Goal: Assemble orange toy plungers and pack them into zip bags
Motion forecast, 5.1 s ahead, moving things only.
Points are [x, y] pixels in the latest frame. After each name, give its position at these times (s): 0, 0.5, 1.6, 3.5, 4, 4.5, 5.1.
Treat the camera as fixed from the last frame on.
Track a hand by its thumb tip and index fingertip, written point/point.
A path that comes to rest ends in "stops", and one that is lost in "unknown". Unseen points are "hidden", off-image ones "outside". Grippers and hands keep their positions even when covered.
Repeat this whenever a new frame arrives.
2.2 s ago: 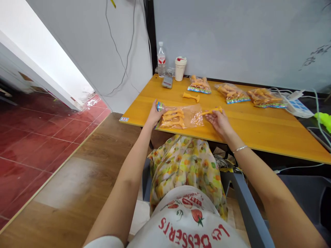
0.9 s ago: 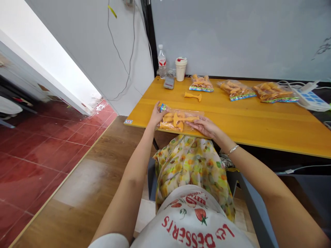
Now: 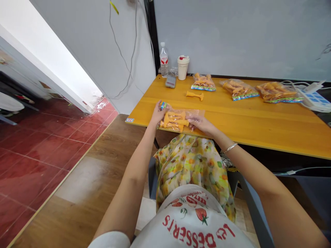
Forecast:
clear zip bag with colorful strip: [181, 120] [182, 120] [182, 120] [180, 117] [184, 108] [193, 111] [195, 112]
orange T-handled toy plunger: [196, 95] [196, 95] [215, 118] hidden hidden hidden hidden
left hand: [168, 106]/[161, 99] [167, 106]/[161, 101] [166, 108]/[161, 100] [192, 128]/[189, 112] [199, 124]/[188, 104] [198, 147]/[201, 132] [191, 124]/[192, 113]
right hand: [186, 121]/[186, 120] [204, 101]/[202, 101] [219, 112]/[215, 117] [197, 113]/[199, 110] [196, 97]/[195, 106] [195, 122]/[194, 122] [206, 129]/[203, 128]

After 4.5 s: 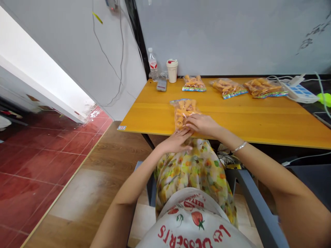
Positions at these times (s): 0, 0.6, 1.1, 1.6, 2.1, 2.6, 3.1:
clear zip bag with colorful strip: [185, 113] [187, 114] [190, 116] [190, 114] [190, 116] [192, 115] [200, 106]
left hand: [192, 149]/[194, 133] [184, 126]/[183, 115] [178, 124]/[180, 124] [184, 136]/[185, 122] [179, 119]/[174, 125] [191, 130]/[195, 120] [194, 98]/[195, 102]
right hand: [187, 124]/[187, 124] [199, 130]/[196, 129] [201, 134]/[201, 134] [201, 128]/[199, 128] [199, 122]/[201, 126] [197, 121]/[203, 123] [200, 106]/[199, 98]

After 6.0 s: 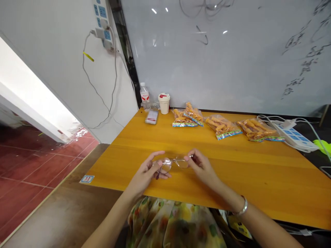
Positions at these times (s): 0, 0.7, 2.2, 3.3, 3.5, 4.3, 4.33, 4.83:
wire-rimmed eyeglasses: [173, 163] [166, 119] stops
clear zip bag with colorful strip: [223, 126] [223, 126] [182, 149] [186, 148] [187, 147] [186, 146] [187, 146] [190, 147]
left hand: [163, 160]/[163, 155] [164, 124]/[167, 119] [167, 131]/[166, 133] [169, 132]/[167, 133] [170, 133]/[168, 133] [170, 132]/[169, 131] stops
right hand: [185, 157]/[187, 158] [195, 147]/[193, 142] [202, 142]/[201, 145] [196, 147]/[192, 139] [193, 154]/[190, 139] [191, 153]/[187, 142] stops

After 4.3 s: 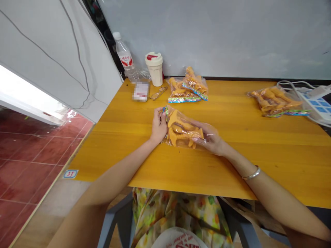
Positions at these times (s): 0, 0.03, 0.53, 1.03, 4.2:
clear zip bag with colorful strip: [186, 130] [187, 130] [192, 132] [193, 135] [124, 123]
left hand: [166, 111]/[164, 110] [166, 111]/[165, 110] [168, 112]/[167, 109] [164, 109]/[164, 106] [184, 125]/[184, 122]
right hand: [193, 138]/[188, 123] [193, 138]/[189, 122] [190, 139]/[188, 124] [189, 144]/[187, 123] unknown

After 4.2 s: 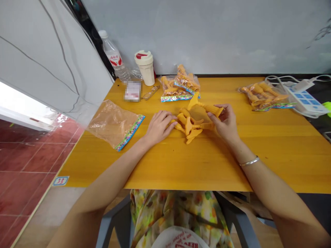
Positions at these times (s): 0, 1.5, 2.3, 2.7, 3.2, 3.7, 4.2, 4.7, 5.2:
orange T-handled toy plunger: hidden [197, 130] [189, 180] [195, 159] [204, 151] [203, 148] [208, 151] stops
orange T-handled toy plunger: hidden [182, 129] [182, 129] [182, 129] [182, 129] [182, 131] [192, 132] [201, 206] [213, 134]
orange plunger sleeve: hidden hidden [169, 178] [176, 162] [140, 146] stops
orange plunger sleeve: hidden hidden hidden hidden hidden hidden [180, 147] [165, 231] [143, 153]
left hand: [177, 123]/[177, 120] [187, 139]/[184, 134] [178, 188]/[166, 189] [179, 149]/[177, 151] [150, 138]/[147, 136] [172, 129]/[173, 121] [184, 133]/[184, 131] [175, 180]/[167, 183] [157, 140]/[158, 136]

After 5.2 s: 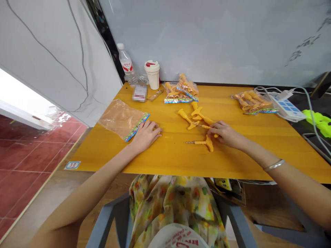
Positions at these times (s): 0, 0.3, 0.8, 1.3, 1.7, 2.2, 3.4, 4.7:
orange T-handled toy plunger: [188, 120] [188, 120] [188, 120] [176, 120] [186, 140] [202, 144] [205, 147] [205, 147]
orange T-handled toy plunger: [205, 120] [205, 120] [205, 120] [205, 120] [205, 120] [205, 120] [196, 104] [188, 129]
orange plunger sleeve: hidden hidden hidden [169, 119] [171, 141] [149, 149] [154, 134] [154, 134]
orange plunger sleeve: hidden hidden hidden hidden hidden hidden [198, 111] [157, 118]
left hand: [160, 134]/[161, 132] [159, 134]/[160, 128] [160, 133]/[160, 127] [163, 134]/[166, 125] [177, 141]/[172, 141] [156, 152]/[152, 152] [176, 137]/[174, 126] [162, 115]/[160, 114]
right hand: [217, 134]/[209, 137] [217, 137]/[208, 141] [203, 124]/[198, 125] [182, 122]/[179, 119] [184, 138]/[180, 135] [207, 152]/[199, 154] [195, 118]/[195, 115] [185, 136]/[187, 135]

